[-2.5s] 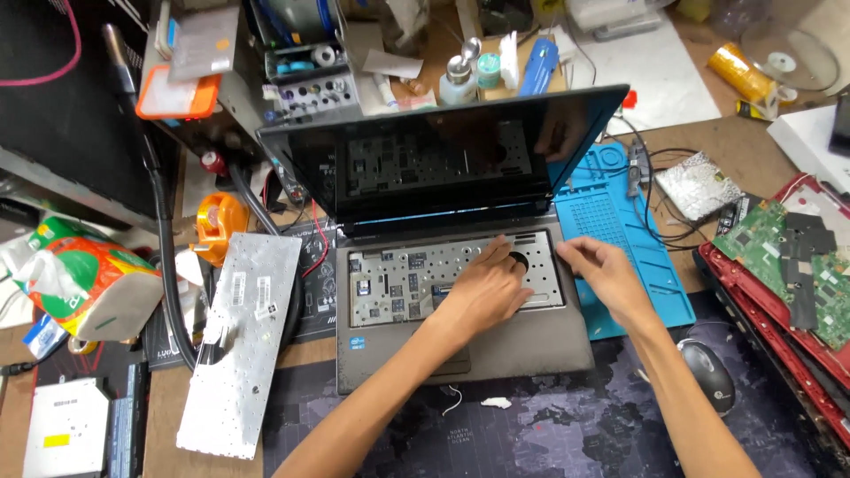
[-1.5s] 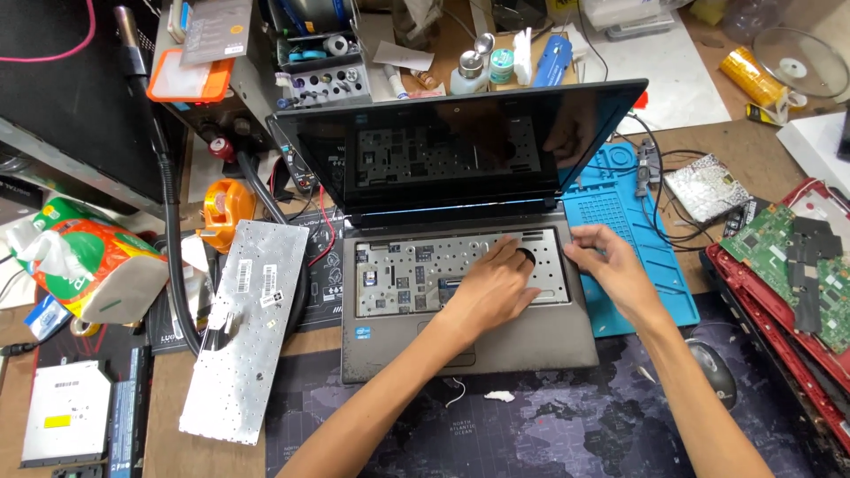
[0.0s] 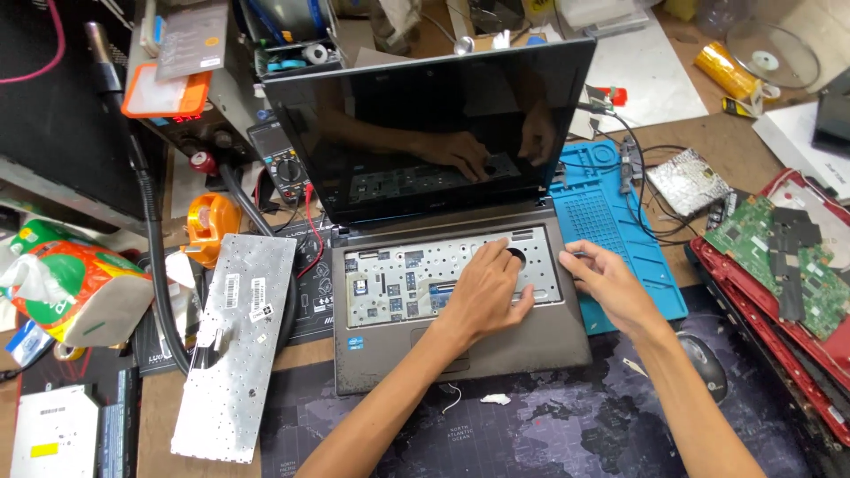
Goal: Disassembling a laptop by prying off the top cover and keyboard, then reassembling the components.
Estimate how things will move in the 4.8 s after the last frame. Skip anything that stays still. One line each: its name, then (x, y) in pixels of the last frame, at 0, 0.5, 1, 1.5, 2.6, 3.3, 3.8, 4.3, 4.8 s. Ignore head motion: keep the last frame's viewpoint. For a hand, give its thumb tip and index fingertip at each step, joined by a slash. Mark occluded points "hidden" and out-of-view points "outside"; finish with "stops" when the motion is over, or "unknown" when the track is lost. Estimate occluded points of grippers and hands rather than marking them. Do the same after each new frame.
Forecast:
black Acer laptop: (445, 223) (447, 219) (447, 218) (448, 218) (448, 221) (448, 219) (449, 225) (459, 284) (462, 293)
left hand: (530, 287)/(514, 271) (530, 281)/(518, 264) (538, 381)/(530, 304) (524, 378)/(527, 324) (461, 375)/(493, 353) (425, 378)/(446, 362) (420, 384)/(433, 369) (438, 429)/(440, 416) (440, 422)/(443, 410)
right hand: (562, 257)/(558, 255) (576, 250)/(566, 246) (567, 262)/(560, 245) (562, 277)/(565, 238) (563, 265)/(564, 255) (554, 138)/(559, 108) (565, 119)/(548, 101) (558, 167)/(537, 161) (553, 193)/(546, 180)

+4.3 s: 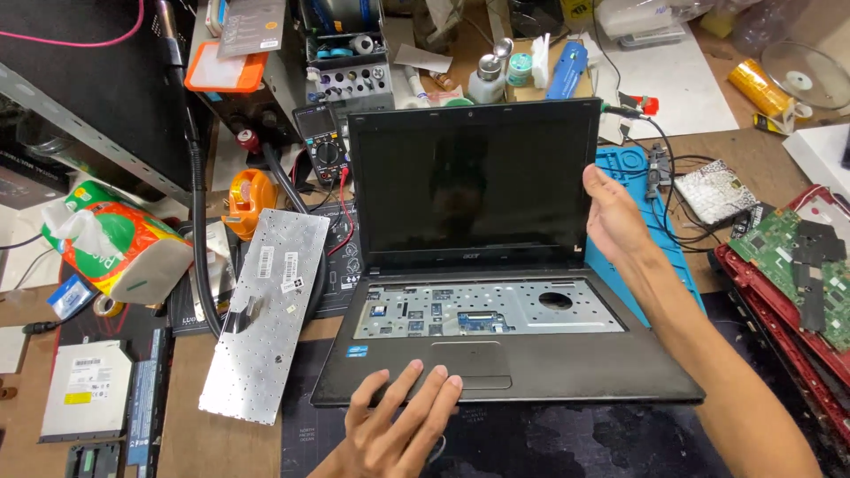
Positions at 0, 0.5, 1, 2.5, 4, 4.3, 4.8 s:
black Acer laptop: (481, 272) (483, 281) (475, 291) (482, 232) stops
left hand: (457, 398)/(459, 386) (461, 389)/(465, 379) (439, 377)/(444, 365) (426, 178)/(417, 147) (300, 172)/(323, 172) (328, 115)/(324, 94) (325, 95)/(329, 92)
right hand: (586, 167)/(564, 161) (578, 192)/(572, 180) (566, 218)/(570, 195) (662, 172)/(610, 151) (623, 161)/(639, 133) (576, 222)/(585, 202) (596, 255)/(593, 243)

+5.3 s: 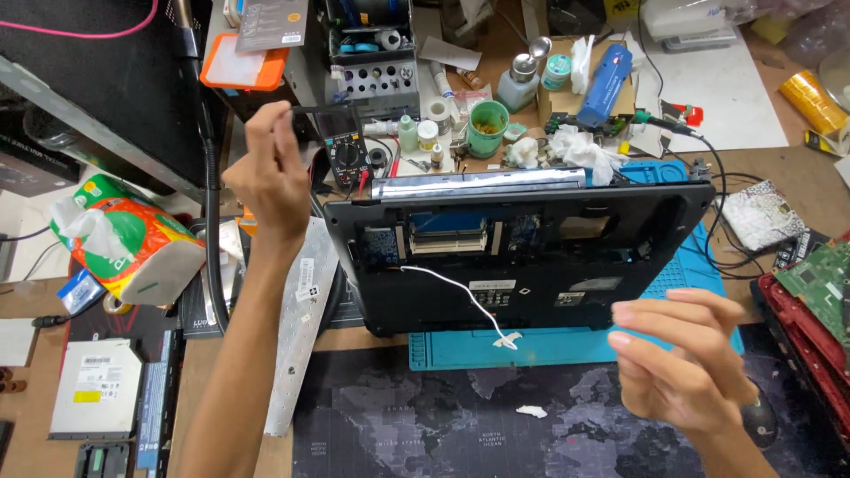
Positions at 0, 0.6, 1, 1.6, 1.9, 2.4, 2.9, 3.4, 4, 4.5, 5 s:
black plastic pry tool: (305, 109) (381, 342) (544, 333) (751, 165) (629, 156) (617, 181) (575, 115) (485, 129) (479, 110) (480, 114) (464, 117)
left hand: (283, 119)/(286, 109) (353, 410)/(303, 428) (480, 398)/(467, 409) (534, 220)/(531, 191) (542, 260)/(540, 229) (545, 294)/(537, 271) (469, 236)/(446, 207) (458, 231)/(443, 207) (457, 227)/(442, 204) (457, 228)/(441, 205) (459, 225)/(443, 197)
right hand: (628, 354)/(619, 341) (445, 448)/(419, 373) (527, 371)/(507, 351) (652, 189)/(667, 173) (577, 216)/(569, 201) (571, 248)/(561, 234) (541, 171)/(531, 164) (466, 166)/(465, 167) (450, 179)/(456, 173) (452, 177)/(456, 173) (444, 174)/(445, 166)

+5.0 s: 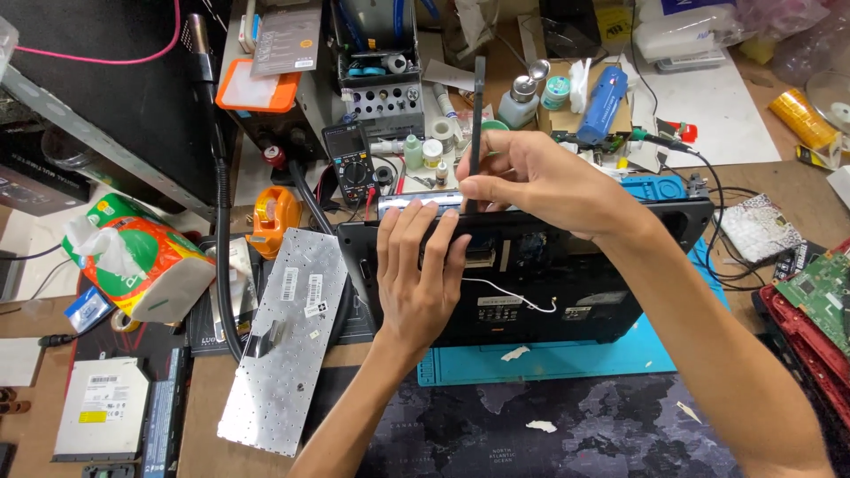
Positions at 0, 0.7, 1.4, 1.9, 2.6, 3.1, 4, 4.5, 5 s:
black plastic pry tool: (475, 134) (439, 129) (422, 145) (424, 138) (390, 134) (373, 139) (362, 144) (355, 160) (375, 137)
left hand: (469, 236)/(454, 209) (422, 242)/(404, 215) (423, 246)/(397, 217) (419, 243)/(396, 216) (420, 244)/(361, 229) (417, 242)/(360, 238) (418, 243)/(361, 244) (417, 243)/(363, 247) (418, 244)/(367, 256)
right hand: (456, 187)/(457, 180) (416, 186)/(413, 170) (402, 187)/(398, 179) (403, 185)/(401, 176) (369, 190)/(367, 177) (353, 192)/(352, 179) (345, 211)/(352, 200) (348, 225)/(358, 209) (353, 194)/(354, 188)

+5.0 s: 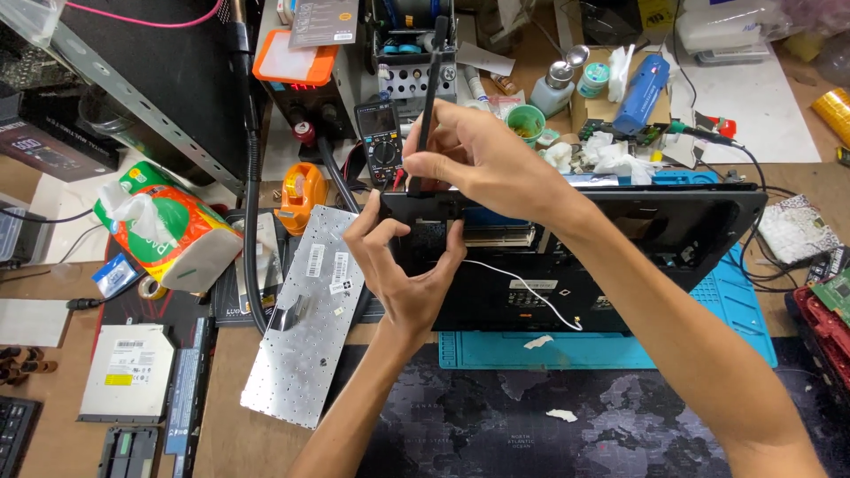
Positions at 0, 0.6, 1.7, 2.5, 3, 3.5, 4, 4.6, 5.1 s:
black plastic pry tool: (428, 106) (398, 100) (376, 128) (354, 111) (362, 106) (356, 105) (307, 145) (306, 187) (394, 81)
left hand: (457, 222)/(407, 230) (457, 223)/(407, 238) (450, 222)/(413, 235) (458, 225)/(402, 235) (358, 178)/(350, 147) (440, 237)/(371, 206) (462, 257)/(369, 218) (456, 252)/(371, 223) (454, 245)/(378, 221)
right hand: (401, 164)/(401, 159) (381, 160)/(381, 148) (384, 181)/(387, 170) (361, 168)/(358, 161) (369, 171)/(368, 162) (357, 167)/(358, 162) (345, 187)/(349, 191) (351, 218)/(358, 205) (377, 121)/(376, 120)

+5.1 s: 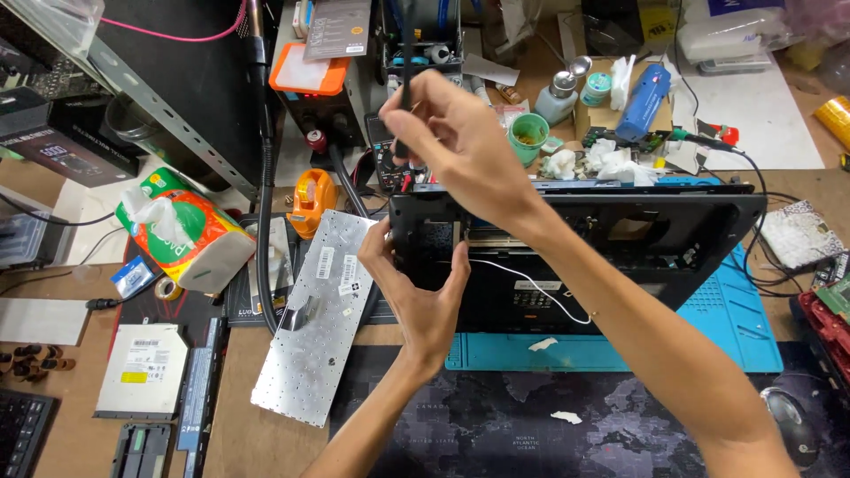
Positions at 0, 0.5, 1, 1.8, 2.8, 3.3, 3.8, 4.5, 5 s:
black plastic pry tool: (405, 88) outside (719, 159) (634, 177) (671, 178) (740, 153) (754, 144) (752, 131) (737, 125)
left hand: (461, 244)/(388, 221) (469, 241)/(399, 217) (466, 242)/(400, 220) (463, 251)/(382, 230) (466, 308)/(384, 289) (459, 318)/(390, 302) (453, 327)/(384, 315) (446, 334)/(391, 320) (445, 359)/(386, 341)
right hand: (389, 125)/(387, 124) outside (670, 183)/(668, 177) (622, 205)/(630, 197) (644, 184)/(645, 183) (704, 160)/(712, 152) (711, 151)/(736, 161) (710, 137)/(728, 143) (700, 131)/(712, 134)

